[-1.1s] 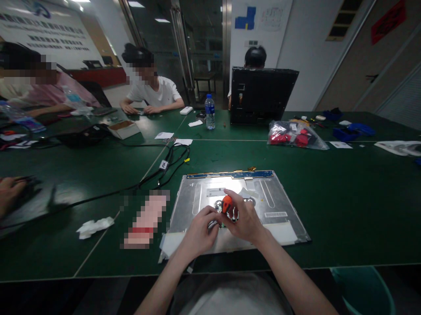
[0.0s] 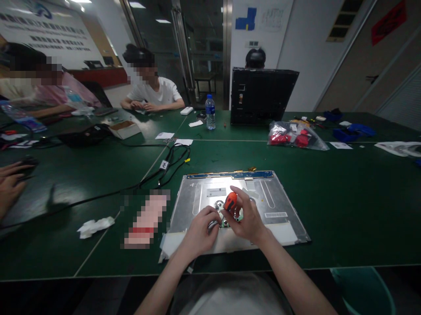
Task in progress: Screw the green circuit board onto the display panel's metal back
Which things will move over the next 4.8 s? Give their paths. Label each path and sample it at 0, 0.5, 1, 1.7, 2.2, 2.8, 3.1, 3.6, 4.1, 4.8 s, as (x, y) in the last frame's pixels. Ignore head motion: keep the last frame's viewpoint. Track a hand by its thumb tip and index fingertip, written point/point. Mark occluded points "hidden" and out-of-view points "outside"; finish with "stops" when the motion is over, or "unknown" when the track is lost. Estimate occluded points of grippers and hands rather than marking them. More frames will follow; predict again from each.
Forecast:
orange and black screwdriver: (230, 204) (255, 188) (268, 184) (270, 186) (270, 189) (270, 191) (270, 191) (269, 191) stops
left hand: (216, 226)/(224, 225) (215, 227)/(221, 226) (214, 222)/(220, 222) (211, 197)/(213, 196) (220, 189)/(221, 191) (246, 214)/(247, 216) (256, 229)/(262, 228) (254, 224)/(260, 225) stops
right hand: (224, 213)/(230, 188) (246, 195)/(260, 172) (260, 189)/(273, 168) (259, 173)/(257, 172) (262, 177)/(259, 175) (261, 178)/(258, 176) (261, 179)/(257, 176) (261, 180)/(257, 176) (259, 181)/(256, 177) (262, 183)/(262, 173)

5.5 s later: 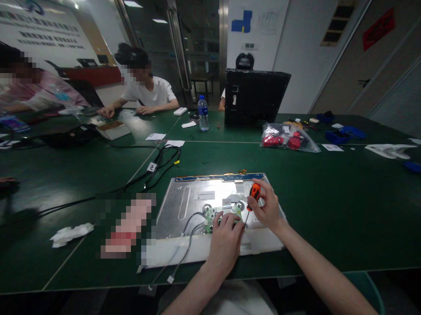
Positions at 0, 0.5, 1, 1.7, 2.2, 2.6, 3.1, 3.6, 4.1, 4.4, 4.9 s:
left hand: (241, 228)/(246, 228) (241, 227)/(243, 227) (241, 226)/(244, 227) (241, 228)/(244, 227) (240, 228)/(244, 227) (244, 246)/(248, 239) (247, 252)/(249, 237) stops
right hand: (249, 197)/(251, 182) (247, 200)/(249, 185) (245, 204)/(248, 188) stops

